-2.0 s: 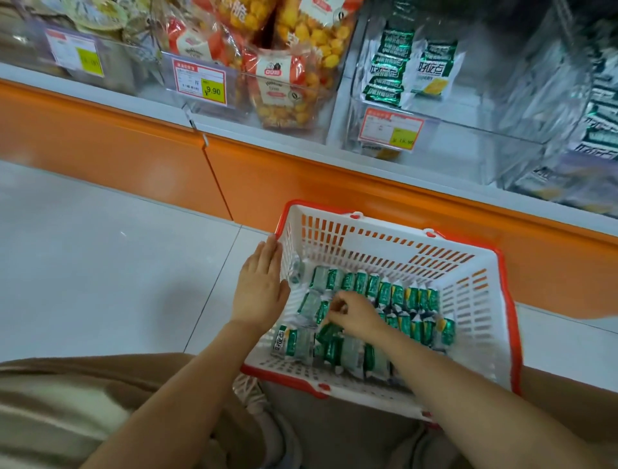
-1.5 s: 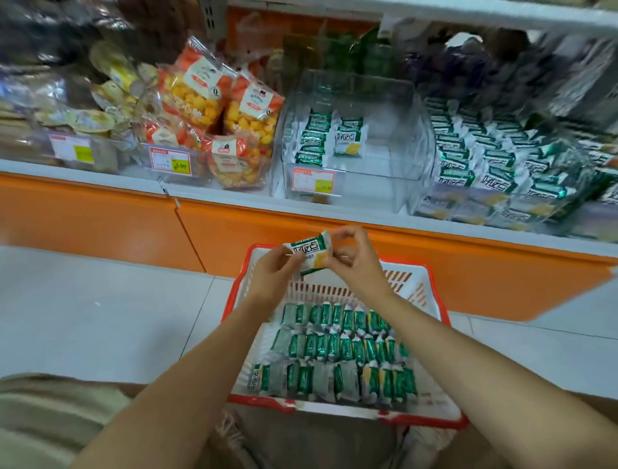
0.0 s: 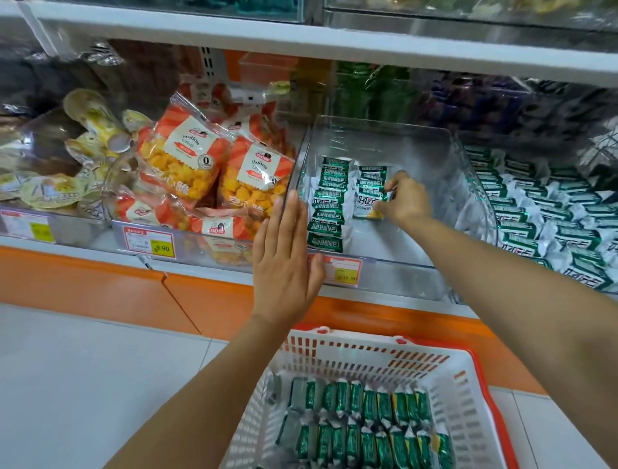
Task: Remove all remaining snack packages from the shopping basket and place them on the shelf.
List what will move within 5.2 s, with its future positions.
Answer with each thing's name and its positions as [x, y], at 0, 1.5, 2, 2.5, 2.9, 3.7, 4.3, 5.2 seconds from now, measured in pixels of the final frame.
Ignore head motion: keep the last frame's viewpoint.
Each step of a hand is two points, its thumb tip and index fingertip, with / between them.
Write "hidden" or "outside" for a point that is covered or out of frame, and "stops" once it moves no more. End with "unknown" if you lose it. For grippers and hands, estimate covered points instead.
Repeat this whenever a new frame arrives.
green and white snack packet: hidden outside outside [305, 394] [349, 330] [374, 213] [370, 212] [369, 207]
right hand: [374, 206]/[387, 192] outside/[277, 444] outside/[294, 461] [315, 407]/[318, 393] [359, 345]/[364, 315] [379, 215]/[387, 203] [374, 215]/[384, 197] [301, 370]/[302, 372]

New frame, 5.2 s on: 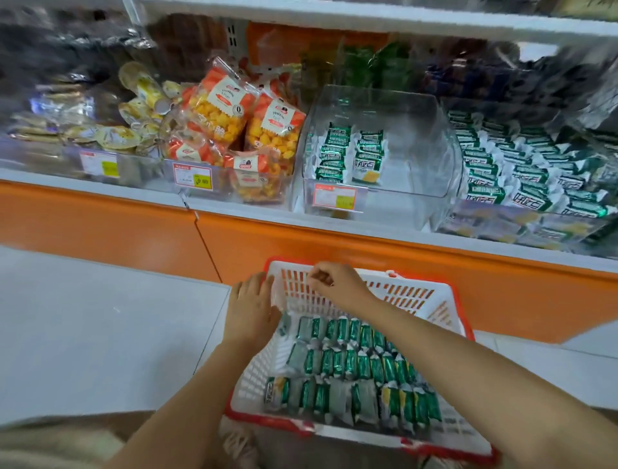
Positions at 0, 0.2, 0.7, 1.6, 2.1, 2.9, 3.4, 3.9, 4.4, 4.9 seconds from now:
green and white snack packet: [340, 399] [340, 399] [337, 404] [326, 302] [339, 230] [367, 173] [366, 174] [366, 171] stops
green and white snack packet: [365, 401] [365, 401] [365, 401] [365, 401] [365, 401] [365, 401] [365, 401] [365, 401] [365, 401] [352, 406]
left hand: [275, 307]/[269, 277] [268, 322]/[257, 287] [265, 325]/[257, 291] [308, 298]/[306, 299] [339, 242]/[333, 222] [329, 189]/[314, 153] [330, 193]/[311, 155] [302, 236]/[300, 201] [275, 326]/[257, 291] [270, 328]/[255, 293]
right hand: [308, 280]/[309, 283] [315, 331]/[316, 333] [321, 390]/[331, 384] [342, 302]/[347, 300] [352, 240]/[353, 214] [374, 179]/[382, 164] [371, 182]/[380, 164] [331, 190]/[331, 178] [334, 344]/[336, 345] [356, 388]/[362, 389]

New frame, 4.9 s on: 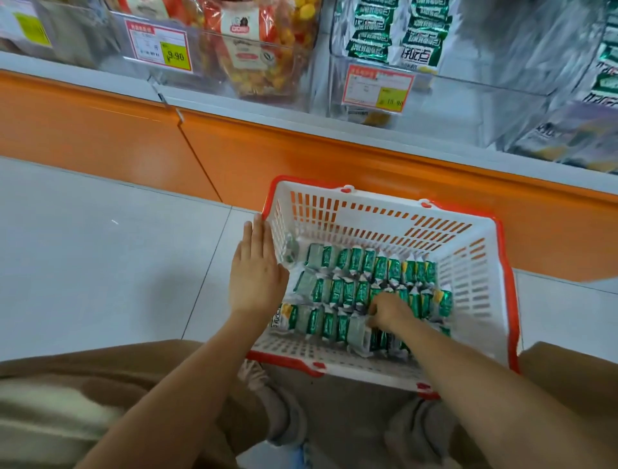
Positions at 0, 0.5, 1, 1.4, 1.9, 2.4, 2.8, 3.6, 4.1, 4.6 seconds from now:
green and white snack packet: [361, 334] [347, 261] [361, 198] outside [422, 69] [422, 68] [425, 58] stops
left hand: [279, 260]/[259, 220] [339, 288]/[329, 243] [350, 201]/[357, 200] [373, 70]/[365, 17] [367, 82]/[343, 15] [364, 87]/[345, 19] [344, 113]/[345, 36] [273, 244]/[264, 206] stops
right hand: [367, 320]/[373, 321] [363, 251]/[370, 260] [381, 203]/[381, 175] [471, 3]/outside [428, 81]/[439, 56] [421, 86]/[434, 61] [433, 35]/[435, 24] [324, 247]/[318, 245] [288, 256]/[282, 249] [301, 245]/[303, 248]

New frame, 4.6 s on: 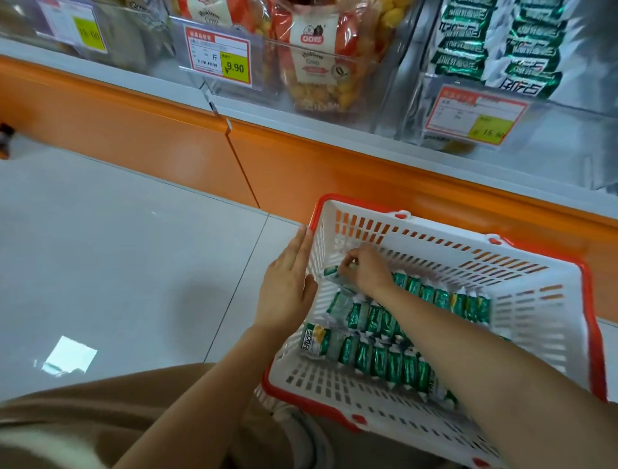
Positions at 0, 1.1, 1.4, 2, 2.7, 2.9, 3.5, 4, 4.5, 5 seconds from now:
green and white snack packet: [335, 273] [455, 227] outside [533, 98] [528, 99] [533, 86] stops
green and white snack packet: hidden [358, 315] [358, 315] [358, 315] [358, 315] [358, 315] [358, 315] [358, 315] [361, 315] [386, 269]
left hand: [311, 272]/[309, 229] [436, 238]/[450, 226] [486, 150]/[483, 90] [460, 122]/[464, 54] [449, 133]/[472, 44] [430, 163]/[467, 93] [325, 277]/[321, 232] [309, 290]/[309, 243] [308, 290]/[307, 244] [375, 283]/[361, 257]
right hand: [342, 267]/[344, 272] [487, 236]/[485, 203] outside [543, 113]/[563, 90] [546, 75]/[565, 60] outside/[581, 25] [386, 285]/[387, 294] [360, 309]/[354, 289] [361, 309]/[371, 310] [391, 284]/[396, 262]

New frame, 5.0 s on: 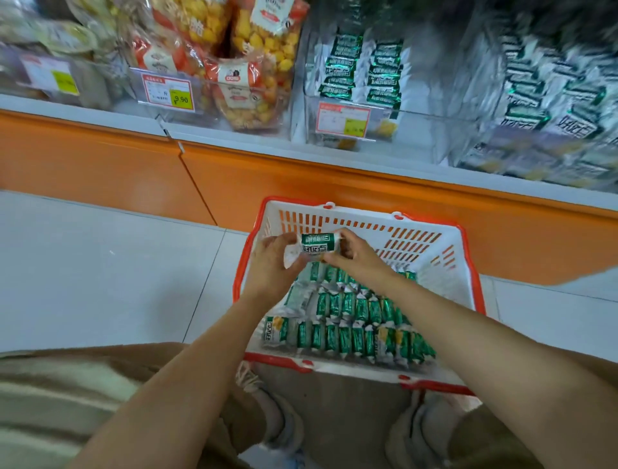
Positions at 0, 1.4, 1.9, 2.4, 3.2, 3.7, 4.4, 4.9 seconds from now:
green and white snack packet: [318, 244] [380, 117] [383, 129] stops
green and white snack packet: [323, 305] [323, 305] [323, 305] [323, 305] [323, 305] [323, 299] [332, 207] [415, 51]
left hand: [308, 252]/[298, 237] [349, 126]/[347, 95] [342, 135]/[344, 89] [287, 219]/[286, 194] [264, 274]/[256, 238] [261, 275]/[254, 239] [332, 209]/[322, 198] [347, 127]/[340, 95]
right hand: [321, 252]/[325, 237] [392, 118]/[397, 106] [398, 97]/[400, 89] [326, 198]/[324, 197] [320, 299]/[315, 283] [325, 287]/[324, 289] [344, 208]/[351, 179] [426, 67]/[435, 37]

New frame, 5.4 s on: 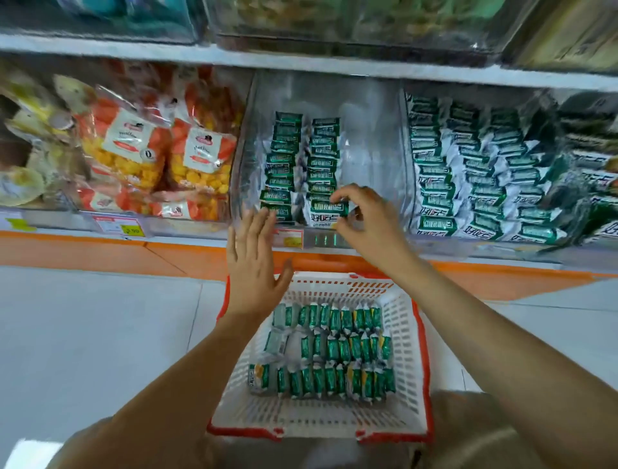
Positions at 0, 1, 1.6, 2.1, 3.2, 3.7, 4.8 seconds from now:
green and white snack packet: [326, 212] [322, 213] [313, 211] [313, 205] stops
green and white snack packet: [292, 315] hidden hidden hidden [289, 315] [282, 335] [282, 314]
left hand: [289, 254]/[271, 214] [327, 242]/[320, 226] [327, 229]/[313, 225] [268, 277]/[265, 256] [242, 325]/[224, 300] [241, 326]/[223, 301] [274, 323]/[272, 300]
right hand: [337, 220]/[331, 203] [338, 216]/[338, 208] [326, 223]/[331, 208] [299, 240]/[297, 245] [279, 322]/[283, 308] [286, 333]/[288, 331] [302, 316]/[304, 301]

